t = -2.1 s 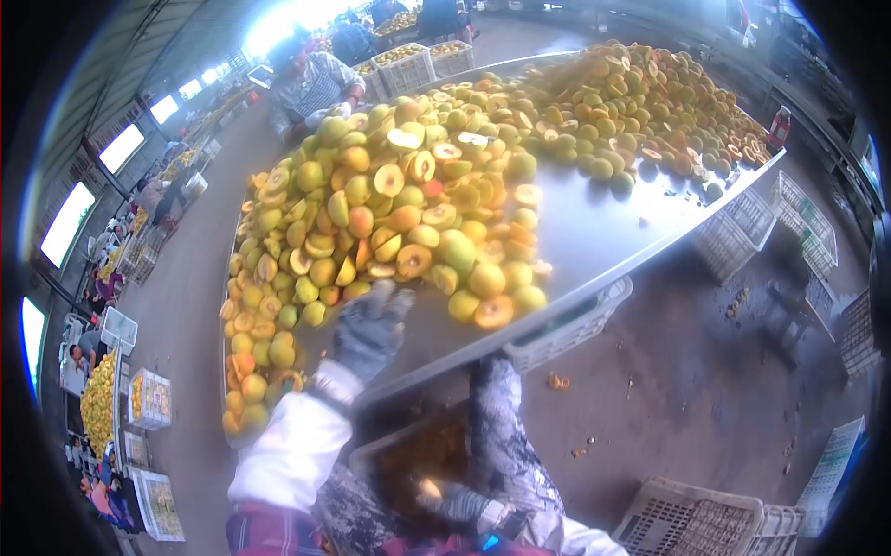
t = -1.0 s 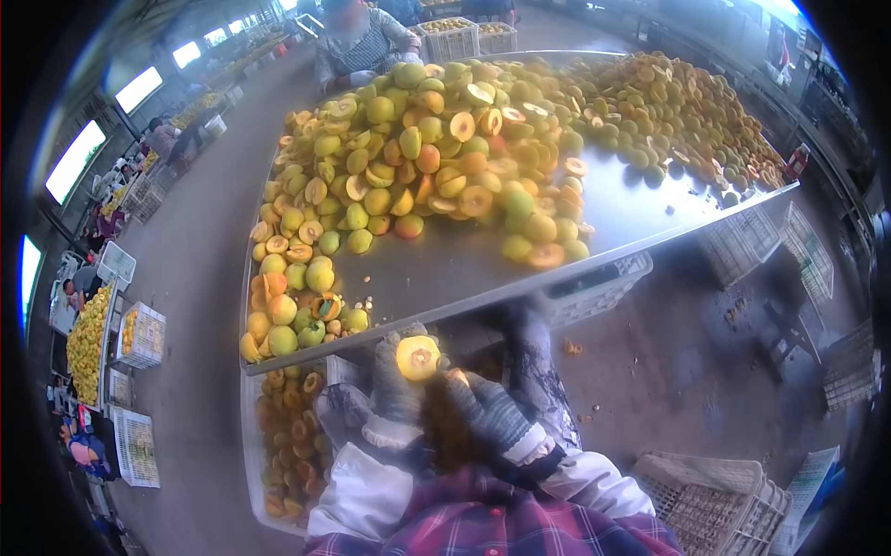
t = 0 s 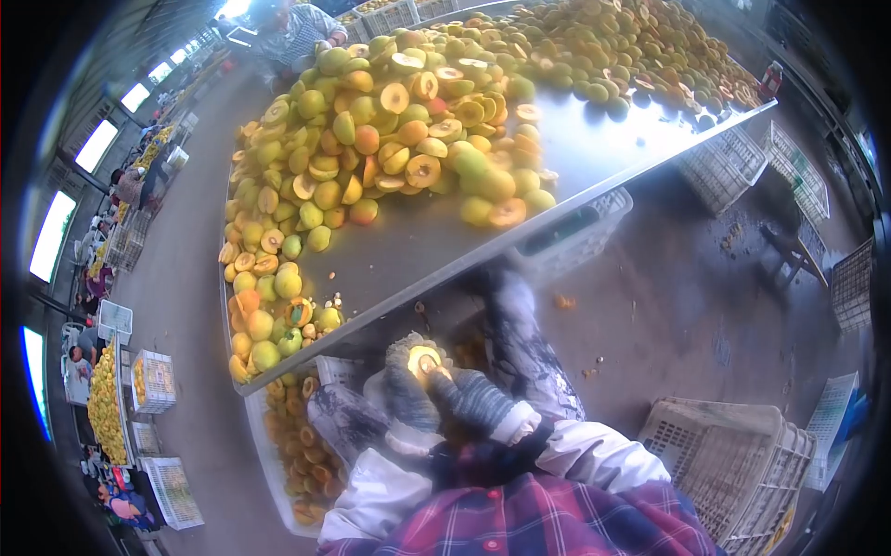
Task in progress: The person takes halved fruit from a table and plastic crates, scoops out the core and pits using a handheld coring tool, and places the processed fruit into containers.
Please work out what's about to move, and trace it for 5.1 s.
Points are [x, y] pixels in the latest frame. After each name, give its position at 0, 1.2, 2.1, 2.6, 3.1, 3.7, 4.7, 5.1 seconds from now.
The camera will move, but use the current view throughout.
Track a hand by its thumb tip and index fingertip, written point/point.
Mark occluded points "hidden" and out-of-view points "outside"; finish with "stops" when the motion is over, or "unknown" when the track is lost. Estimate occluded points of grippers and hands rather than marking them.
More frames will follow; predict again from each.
handheld coring tool: [433, 370] [441, 384] [417, 380] [422, 416] [451, 441] [455, 382] [418, 394] [421, 395]
yellow peach half: [425, 363] [432, 372] [410, 386] [410, 418] hidden hidden hidden hidden
yellow-orange peach half: hidden hidden hidden hidden hidden [355, 191] [388, 386] [402, 398]
left hand: [408, 340]/[421, 345] [400, 342]/[425, 348] [373, 345]/[412, 355] [369, 384]/[412, 390] [281, 433]/[271, 433] [365, 193]/[349, 175] [355, 371]/[383, 358] [367, 392]/[365, 376]
right hand: [430, 410]/[430, 374] [437, 393]/[432, 396] [427, 401]/[416, 393] [427, 426]/[420, 425] [439, 435]/[454, 458] [452, 375]/[447, 388] [424, 405]/[425, 398] [430, 417]/[423, 401]

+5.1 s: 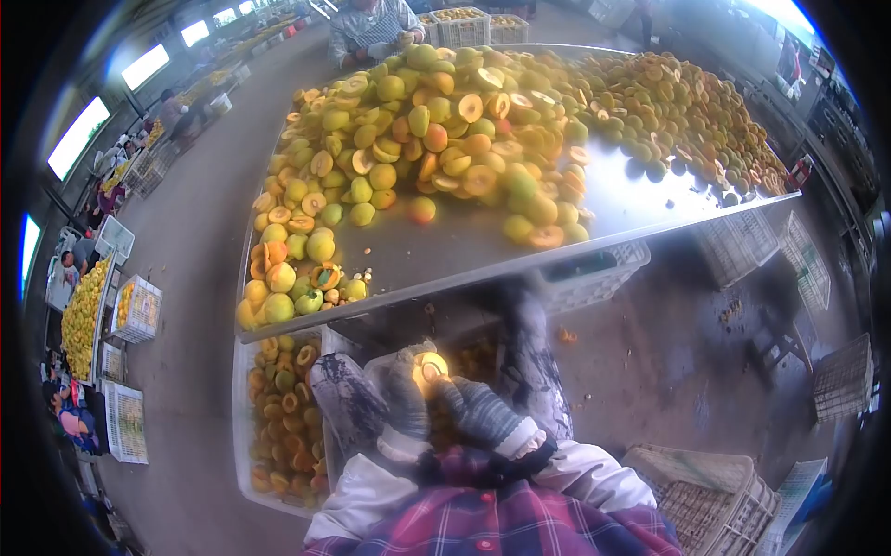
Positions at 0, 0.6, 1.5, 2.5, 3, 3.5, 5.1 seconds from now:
handheld coring tool: [439, 377] [456, 397] [445, 394] [412, 422] [436, 397] [456, 370] [442, 355]
yellow-orange peach half: [429, 371] [452, 387] [442, 378] [409, 394] hidden hidden hidden
yellow peach half: hidden hidden hidden hidden hidden [415, 231] [444, 345]
left hand: [398, 357]/[397, 343] [452, 351]/[452, 344] [425, 333]/[449, 355] [355, 353]/[397, 358] [362, 251]/[348, 234] [405, 213]/[417, 213] [425, 320]/[445, 326]
right hand: [444, 398]/[437, 384] [458, 397]/[448, 403] [464, 393]/[447, 401] [426, 416]/[414, 430] [432, 395]/[421, 402] [458, 379]/[451, 370] [449, 356]/[446, 367]

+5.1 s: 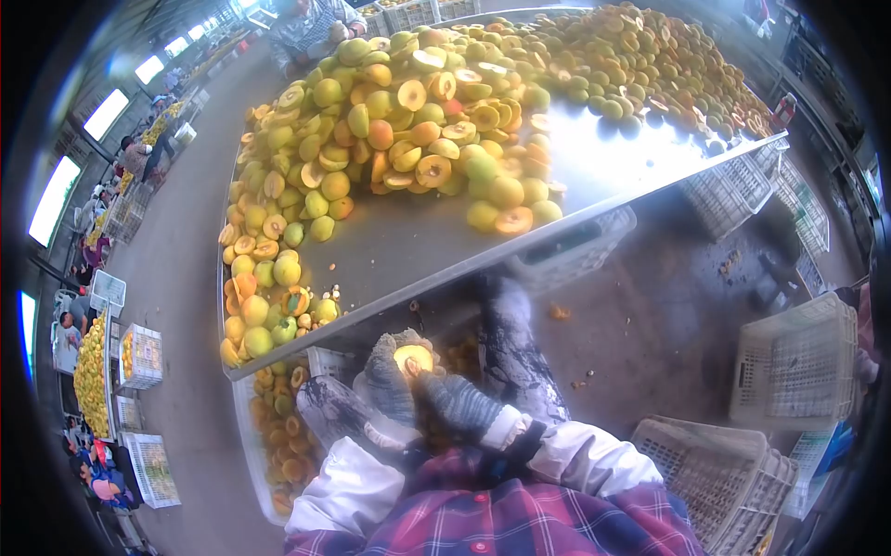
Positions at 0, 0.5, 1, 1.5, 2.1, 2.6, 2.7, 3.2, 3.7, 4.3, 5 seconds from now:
handheld coring tool: [416, 370] [413, 372] [429, 409] [443, 442] [440, 404] [424, 378] [408, 377] [396, 388] [416, 392] [427, 426] [458, 413]
yellow peach half: [414, 361] [410, 352] [424, 402] [327, 423] hidden hidden hidden hidden hidden hidden hidden
yellow peach half: hidden hidden hidden hidden hidden [338, 296] [344, 334] [381, 383] [411, 381] [393, 412] hidden
left hand: [389, 340]/[412, 341] [393, 333]/[417, 335] [421, 394]/[431, 385] [322, 414]/[300, 401] [330, 222]/[299, 212] [312, 273]/[336, 271] [314, 308]/[343, 305] [356, 363]/[373, 357] [377, 357]/[400, 359] [377, 390]/[389, 385] [294, 268]/[278, 250]
right hand: [425, 369]/[422, 381] [403, 380]/[394, 392] [431, 421]/[416, 434] [442, 456]/[448, 453] [433, 400]/[438, 406] [423, 384]/[422, 387] [407, 383]/[403, 382] [391, 398]/[394, 392] [409, 426]/[413, 406] [433, 417]/[418, 413] [455, 425]/[443, 415]

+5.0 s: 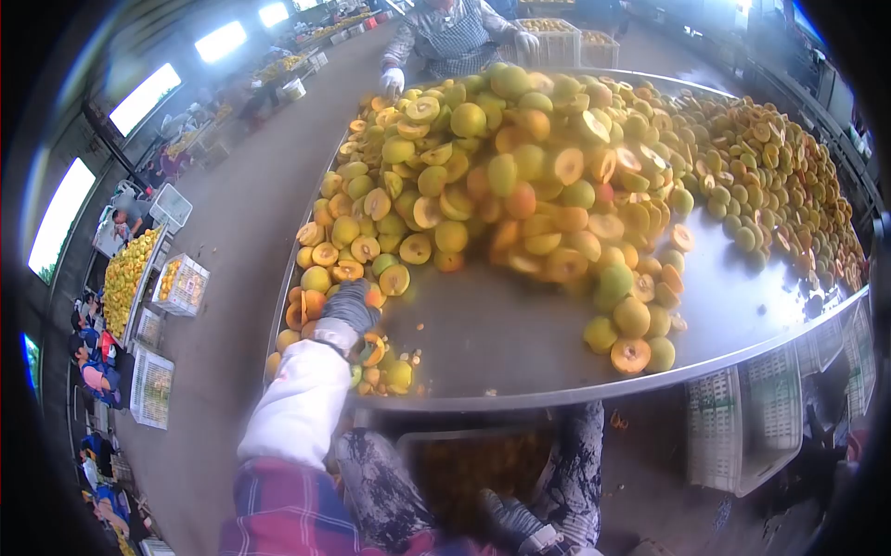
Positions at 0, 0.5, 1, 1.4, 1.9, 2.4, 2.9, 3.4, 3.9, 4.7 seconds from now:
handheld coring tool: [490, 498] [475, 502] [451, 508] [447, 498] [454, 491] [477, 505] [467, 474] [470, 528] [466, 519] [475, 487]
large yellow-orange peach half: [373, 296] [367, 424] [426, 514] [442, 524] [457, 514] [470, 509] [482, 513] outside [357, 494] hidden
red-blushed peach half: hidden [372, 303] [372, 303] [372, 303] [372, 303] [372, 303] [372, 303] [372, 303] [372, 303] [403, 310]
left hand: [376, 308]/[362, 279] [330, 383]/[370, 383] [431, 508]/[435, 484] [424, 511]/[439, 495] [453, 507]/[459, 486] [484, 499]/[485, 479] [473, 498]/[488, 492] outside/[516, 549] [340, 471]/[350, 473] [404, 301]/[409, 292]
right hand: [483, 508]/[475, 495] [475, 515]/[472, 502] [454, 528]/[444, 514] [441, 518]/[437, 506] [452, 511]/[445, 492] [471, 511]/[465, 505] [455, 514]/[461, 474] [486, 519]/[468, 515] [467, 519]/[463, 513] [477, 488]/[471, 480]

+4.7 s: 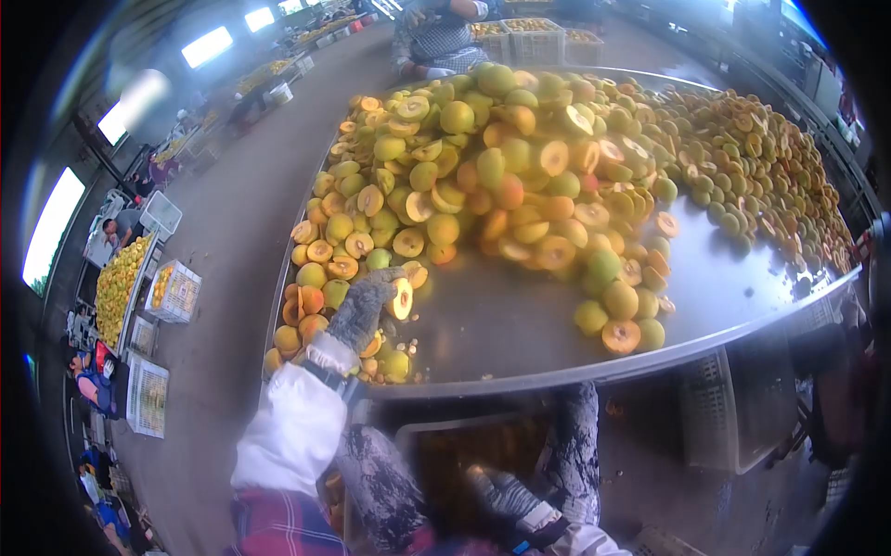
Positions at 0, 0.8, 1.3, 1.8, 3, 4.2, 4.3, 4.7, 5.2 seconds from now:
handheld coring tool: [476, 474] [466, 466] [486, 503] [472, 463] [454, 510] [462, 504] [469, 495] [493, 468] [466, 467]
red-blushed peach half: [400, 297] [465, 508] [472, 490] [467, 466] [468, 522] hidden hidden hidden hidden
yellow-green peach half: [412, 275] [412, 275] [412, 275] [412, 275] [412, 275] [412, 275] [412, 275] [433, 282] [429, 457]
left hand: [400, 288]/[405, 281] [465, 493]/[477, 470] [477, 479]/[480, 463] [459, 434]/[478, 443] [454, 497]/[484, 480] [300, 403]/[294, 401] [345, 326]/[331, 320] [435, 283]/[420, 265] [414, 419]/[443, 414]
right hand: [478, 474]/[471, 468] [466, 491]/[461, 480] [479, 507]/[478, 510] [481, 464]/[475, 456] [456, 482]/[433, 487] [458, 504]/[463, 503] [466, 496]/[469, 494] [495, 479]/[490, 469] [469, 481]/[460, 465]

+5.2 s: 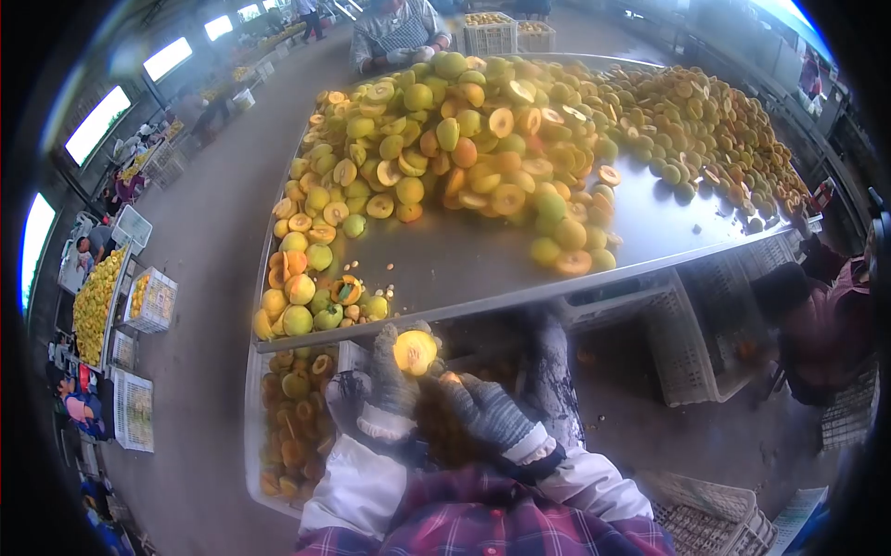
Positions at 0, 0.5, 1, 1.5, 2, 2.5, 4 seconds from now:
handheld coring tool: [448, 378] [435, 386] [466, 404] [467, 445] [466, 435] [464, 425] [451, 389]
yellow-green peach half: [414, 352] [428, 376] [463, 394] hidden hidden hidden hidden
yellow-orange peach half: [322, 234] [322, 234] [322, 234] [322, 234] [325, 232] [364, 253] [441, 377]
left hand: [397, 326]/[423, 326] [398, 351]/[427, 355] [442, 364]/[459, 378] [330, 419]/[321, 415] [325, 218]/[302, 215] [370, 253]/[363, 231] [431, 365]/[446, 355]
right hand: [453, 391]/[443, 379] [442, 411]/[435, 387] [460, 424]/[452, 436] [461, 442]/[453, 458] [486, 424]/[466, 424] [465, 427]/[461, 421] [451, 406]/[447, 396]

